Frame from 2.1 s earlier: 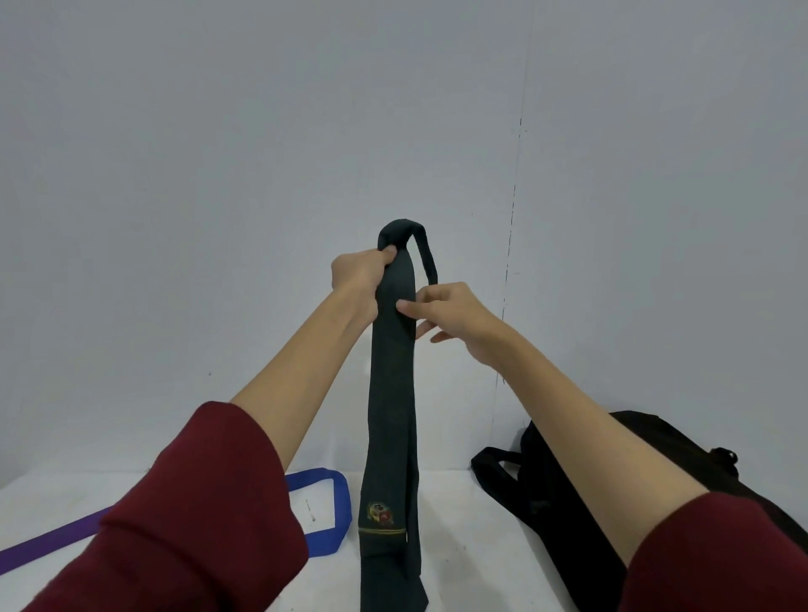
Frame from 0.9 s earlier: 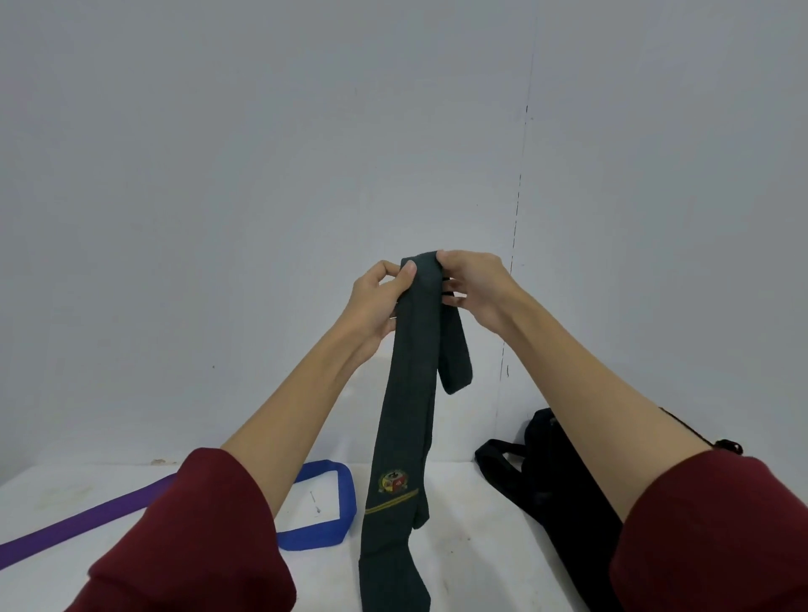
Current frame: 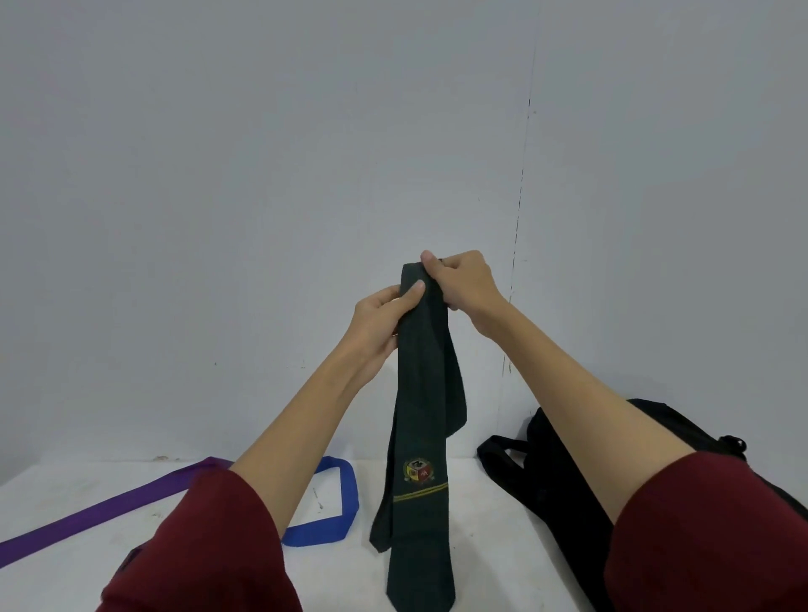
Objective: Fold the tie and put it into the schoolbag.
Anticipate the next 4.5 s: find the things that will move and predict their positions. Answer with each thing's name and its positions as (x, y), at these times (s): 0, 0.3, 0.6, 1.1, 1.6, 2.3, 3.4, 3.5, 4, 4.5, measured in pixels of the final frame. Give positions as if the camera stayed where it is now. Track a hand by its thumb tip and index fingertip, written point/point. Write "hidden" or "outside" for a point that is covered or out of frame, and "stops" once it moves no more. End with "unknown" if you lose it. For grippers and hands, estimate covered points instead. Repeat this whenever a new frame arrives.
dark green tie with crest: (423, 404) (426, 410) (414, 410) (430, 381) (450, 369) (483, 398) (461, 409) (462, 407) (460, 421) (447, 422)
left hand: (423, 285)/(429, 290) (425, 297)/(415, 282) (415, 274)/(390, 273) (395, 318)/(407, 305) (397, 310)/(397, 313) (413, 412)/(428, 417) (453, 364)/(445, 324) (447, 345)/(458, 334) (465, 362)/(468, 352) (463, 382)/(470, 371)
right hand: (422, 251)/(445, 283) (428, 253)/(446, 278) (416, 270)/(419, 324) (416, 294)/(405, 308) (436, 312)/(426, 312) (468, 291)/(449, 278) (451, 299)/(432, 288) (451, 301)/(429, 290) (452, 318)/(431, 302) (451, 307)/(433, 295)

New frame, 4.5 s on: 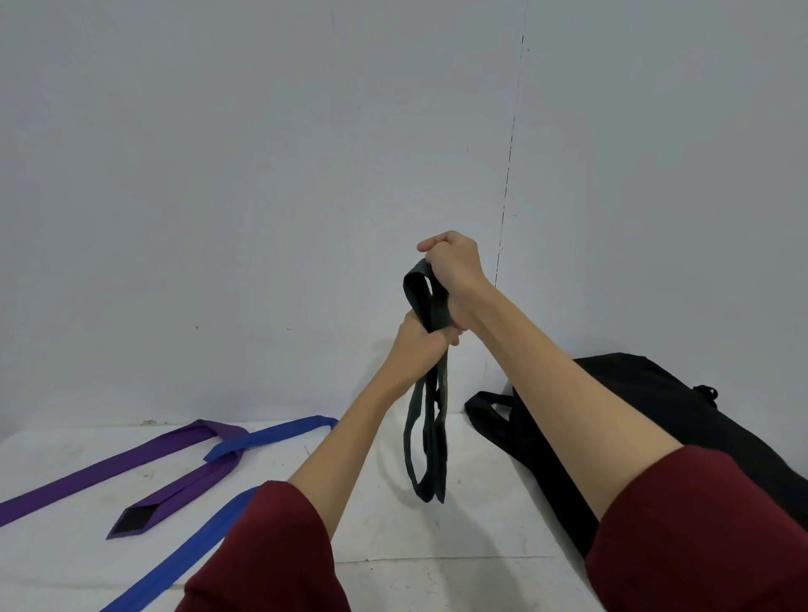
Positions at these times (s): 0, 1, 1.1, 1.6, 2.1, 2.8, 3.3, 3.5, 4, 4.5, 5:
dark green tie with crest: (436, 376) (425, 363) (424, 363) (445, 376) (430, 422) (417, 419) (426, 394) (431, 400) (424, 369) (430, 379) (438, 345)
left hand: (452, 337)/(459, 325) (449, 336)/(446, 334) (446, 334)/(436, 337) (466, 345)/(479, 353) (462, 344)/(470, 352) (443, 340)/(450, 339) (446, 325)/(453, 326) (447, 338)/(454, 342) (437, 322)/(443, 315) (436, 316)/(437, 312) (432, 291)/(435, 295)
right hand: (440, 261)/(420, 248) (429, 229)/(419, 249) (432, 227)/(423, 251) (439, 216)/(431, 237) (428, 308)/(423, 329) (456, 293)/(447, 328) (449, 318)/(435, 293) (460, 311)/(439, 297) (455, 320)/(432, 311) (454, 311)/(423, 331) (426, 346)/(433, 338)

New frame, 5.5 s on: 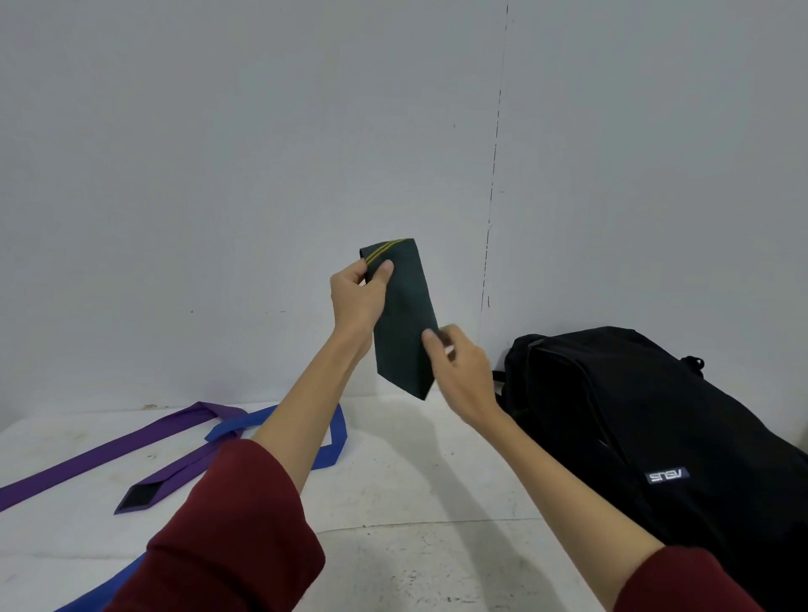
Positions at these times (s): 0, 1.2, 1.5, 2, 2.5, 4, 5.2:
dark green tie with crest: (403, 318) (416, 345) (458, 391) (542, 422) (579, 386) hidden hidden
black backpack: (656, 448) (656, 448) (656, 448) (724, 478) (807, 445) (797, 482) (571, 399)
left hand: (390, 261)/(396, 262) (404, 304)/(392, 293) (465, 374)/(441, 344) (559, 399)/(559, 386) (585, 383)/(583, 363) (598, 411)/(598, 396) (283, 499)/(280, 486)
right hand: (425, 327)/(429, 347) (425, 366)/(420, 369) (470, 403)/(466, 409) (606, 398)/(624, 394) (620, 394)/(638, 377) (597, 385)/(608, 374) (351, 469)/(341, 461)

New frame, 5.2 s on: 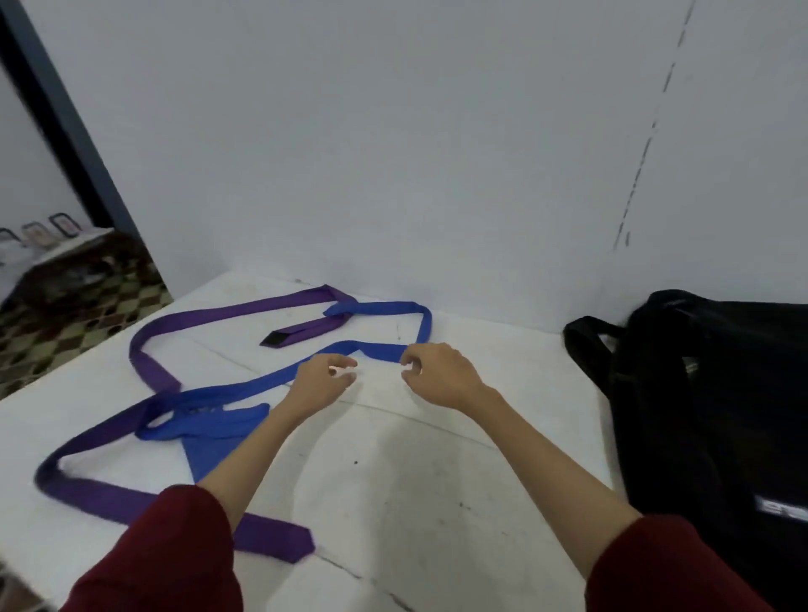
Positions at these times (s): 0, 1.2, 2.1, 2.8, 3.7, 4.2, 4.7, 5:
blue tie with crest: (284, 375) (271, 225) (474, 210) (435, 190) (456, 189) (458, 179) (450, 206) (450, 178)
left hand: (353, 371)/(355, 362) (374, 66)/(366, 76) outside outside outside outside outside (464, 19)/(496, 75)
right hand: (406, 366)/(403, 357) (461, 107)/(458, 143) outside (500, 29)/(493, 38) outside outside (494, 32)/(476, 34) outside

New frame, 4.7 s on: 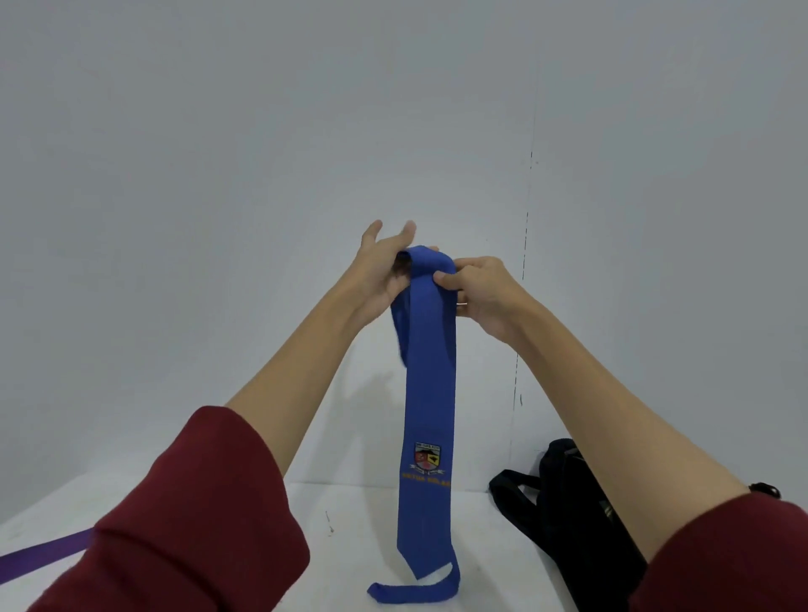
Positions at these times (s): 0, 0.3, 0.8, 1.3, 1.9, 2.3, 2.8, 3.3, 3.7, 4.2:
blue tie with crest: (429, 404) (434, 385) (446, 428) (418, 398) (418, 424) (418, 396) (418, 418) (439, 419) (449, 448) (470, 425)
left hand: (413, 229)/(383, 224) (424, 279)/(433, 301) (432, 317)/(441, 317) (416, 287)/(421, 287) (406, 293)/(412, 278) (415, 268)/(424, 247) (399, 279)/(411, 261) (390, 375)/(384, 407) (417, 307)/(450, 321) (409, 352)/(428, 352)
right hand: (437, 282)/(423, 281) (442, 257)/(432, 235) (431, 296)/(447, 333) (431, 352)/(441, 360) (436, 435)/(454, 430) (414, 362)/(411, 353) (415, 387)/(405, 384) (429, 342)/(423, 349) (425, 322)/(414, 331) (452, 333)/(456, 339)

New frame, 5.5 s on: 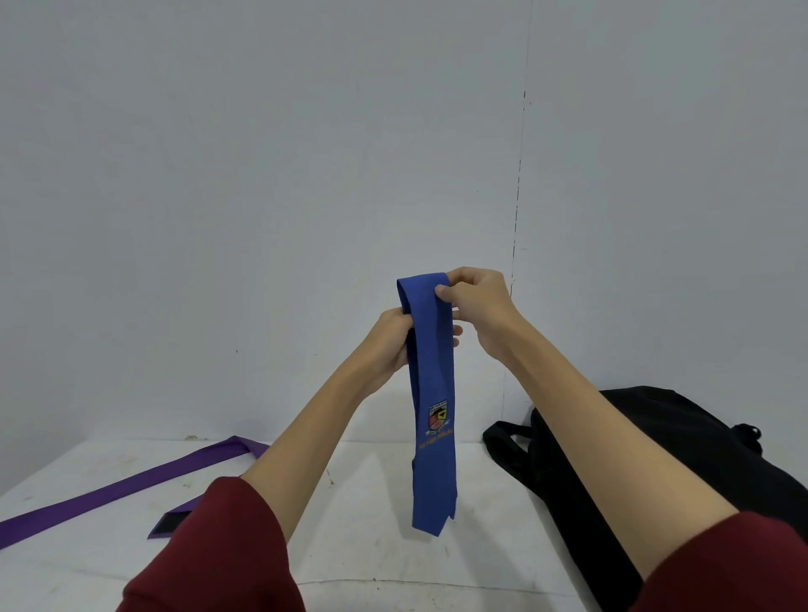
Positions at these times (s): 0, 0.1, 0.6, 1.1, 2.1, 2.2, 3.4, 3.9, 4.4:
blue tie with crest: (433, 391) (430, 391) (426, 398) (443, 392) (426, 405) (426, 405) (437, 370) (435, 378) (446, 377)
left hand: (426, 310)/(448, 308) (420, 295)/(447, 303) (415, 312)/(428, 313) (420, 316)/(432, 308) (406, 312)/(434, 315) (393, 298)/(433, 306) (453, 414)/(464, 413) (468, 429)/(456, 450) (458, 395)/(461, 386)
right hand: (441, 289)/(437, 292) (442, 292)/(434, 290) (433, 296)/(427, 294) (442, 301)/(436, 295) (430, 305)/(424, 303) (432, 305)/(425, 303) (444, 261)/(442, 255) (446, 266)/(443, 262) (445, 273)/(442, 269)

